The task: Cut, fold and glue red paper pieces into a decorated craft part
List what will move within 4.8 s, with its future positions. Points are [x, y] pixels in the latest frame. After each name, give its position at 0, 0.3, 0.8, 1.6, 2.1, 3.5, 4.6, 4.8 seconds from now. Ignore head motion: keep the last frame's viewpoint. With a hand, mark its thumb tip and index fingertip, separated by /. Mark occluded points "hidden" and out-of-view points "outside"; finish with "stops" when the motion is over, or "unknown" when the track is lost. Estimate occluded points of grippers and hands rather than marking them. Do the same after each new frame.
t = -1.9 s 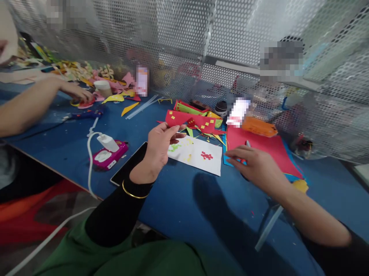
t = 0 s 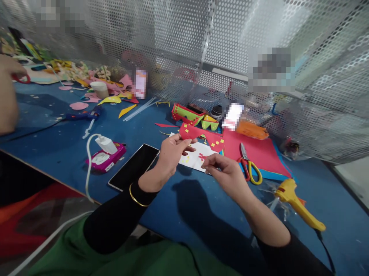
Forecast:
red paper glasses with yellow squares: [201, 135] [208, 143] [209, 146] [217, 156] [214, 156] [214, 157] [217, 160] [217, 160]
left hand: [192, 139]/[193, 139] [202, 148]/[202, 148] [205, 152]/[205, 152] [212, 161]/[212, 160] [212, 166]/[213, 165] [213, 167]/[214, 166] [215, 164]/[212, 163] [214, 164]/[210, 164]
right hand: [206, 166]/[204, 167] [212, 163]/[211, 160] [219, 158]/[217, 158] [225, 159]/[222, 163] [217, 161]/[215, 166] [215, 161]/[215, 165] [221, 159]/[220, 156] [221, 160]/[220, 157]

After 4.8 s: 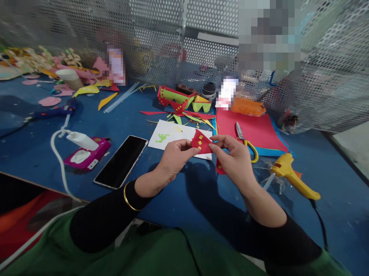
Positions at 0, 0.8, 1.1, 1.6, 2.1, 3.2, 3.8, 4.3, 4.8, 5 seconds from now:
red paper glasses with yellow squares: [207, 144] [207, 145] [207, 145] [207, 145] [208, 145] [206, 149] [203, 151] [202, 152] [203, 151] [205, 148]
left hand: [203, 149]/[199, 150] [204, 149]/[199, 149] [202, 147]/[199, 149] [205, 147]/[199, 150] [205, 142]/[197, 151] [206, 144]/[197, 151] [198, 140]/[190, 137] [197, 140]/[189, 133] [198, 141]/[191, 134] [199, 138]/[194, 137]
right hand: [211, 143]/[210, 140] [211, 143]/[211, 140] [213, 143]/[212, 139] [212, 144]/[211, 140] [212, 143]/[212, 140] [210, 146]/[208, 142] [207, 148]/[205, 145] [205, 149]/[204, 145] [207, 148]/[205, 144] [209, 147]/[208, 143]

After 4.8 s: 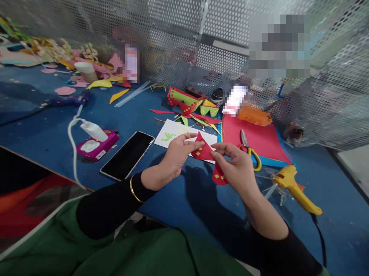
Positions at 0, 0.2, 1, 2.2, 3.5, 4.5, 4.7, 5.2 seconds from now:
red paper glasses with yellow squares: [208, 153] [210, 150] [214, 149] [213, 147] [214, 129] [215, 128] [216, 132] [218, 143]
left hand: [205, 142]/[198, 135] [206, 140]/[201, 138] [211, 147]/[203, 151] [211, 150]/[208, 151] [198, 133]/[196, 137] [200, 137]/[199, 138] [202, 138]/[202, 141] [212, 153]/[216, 156]
right hand: [213, 151]/[211, 147] [215, 149]/[214, 146] [219, 147]/[218, 144] [220, 145]/[218, 142] [229, 143]/[227, 145] [235, 141]/[235, 139] [246, 140]/[255, 134] [217, 151]/[217, 151]

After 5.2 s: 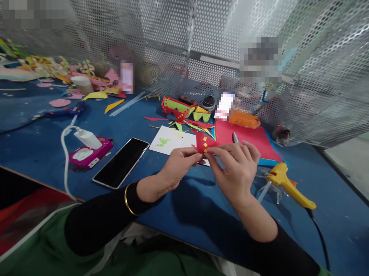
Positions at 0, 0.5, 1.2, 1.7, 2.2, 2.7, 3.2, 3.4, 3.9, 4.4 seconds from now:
red paper glasses with yellow squares: [210, 144] [209, 144] [217, 151] [213, 149] [192, 117] [167, 111] [169, 111] [168, 110] [174, 111] [177, 109]
left hand: [205, 154]/[209, 156] [206, 155]/[210, 157] [209, 156]/[209, 155] [206, 149]/[204, 150] [204, 154]/[205, 157] [199, 149]/[202, 152] [202, 154]/[204, 157] [202, 155]/[203, 158] [199, 151]/[201, 153] [195, 141]/[194, 147]
right hand: [210, 151]/[210, 151] [210, 152]/[209, 155] [223, 146]/[218, 145] [223, 149]/[219, 152] [206, 113]/[204, 120] [173, 111]/[174, 115] [176, 112]/[176, 114] [174, 109]/[177, 110] [182, 101]/[182, 102] [233, 126]/[230, 134]

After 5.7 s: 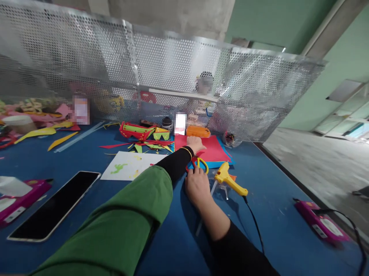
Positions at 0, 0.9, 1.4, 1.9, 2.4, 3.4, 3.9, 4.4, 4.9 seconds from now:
red and yellow scissors: [198, 163] [198, 163] [198, 163] [198, 163] [198, 163] [198, 163] [197, 161] [199, 158] [201, 154]
plain red paper piece: [208, 147] [203, 129] [171, 162] [165, 165] [162, 167] [166, 192] [160, 189] [155, 184] [152, 176]
left hand: [204, 148]/[200, 142] [200, 130]/[198, 126] [155, 158]/[155, 154] [152, 151]/[153, 154] [170, 172]/[165, 175] [169, 183]/[166, 179] [164, 177]/[162, 174] [161, 172]/[158, 171] [154, 165]/[154, 161]
right hand: [190, 176]/[190, 174] [187, 177]/[189, 174] [194, 158]/[178, 172] [174, 179]/[174, 178] [174, 175]/[177, 178] [180, 181]/[186, 186] [191, 165]/[191, 165] [190, 162]/[189, 164] [191, 160]/[195, 157]

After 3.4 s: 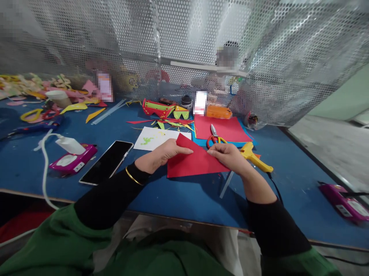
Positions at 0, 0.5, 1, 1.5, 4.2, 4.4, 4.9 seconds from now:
red and yellow scissors: [215, 137] [215, 140] [215, 138] [216, 134] hidden [219, 152] [226, 135]
plain red paper piece: [194, 159] [189, 156] [185, 151] [182, 145] [166, 133] [166, 131] [177, 138]
left hand: [195, 152]/[192, 150] [190, 147]/[188, 145] [187, 143]/[184, 142] [181, 136]/[180, 133] [166, 125]/[163, 121] [165, 123]/[161, 119] [176, 130]/[172, 126]
right hand: [206, 151]/[210, 158] [217, 138]/[215, 140] [212, 138]/[210, 140] [210, 138]/[214, 136] unknown

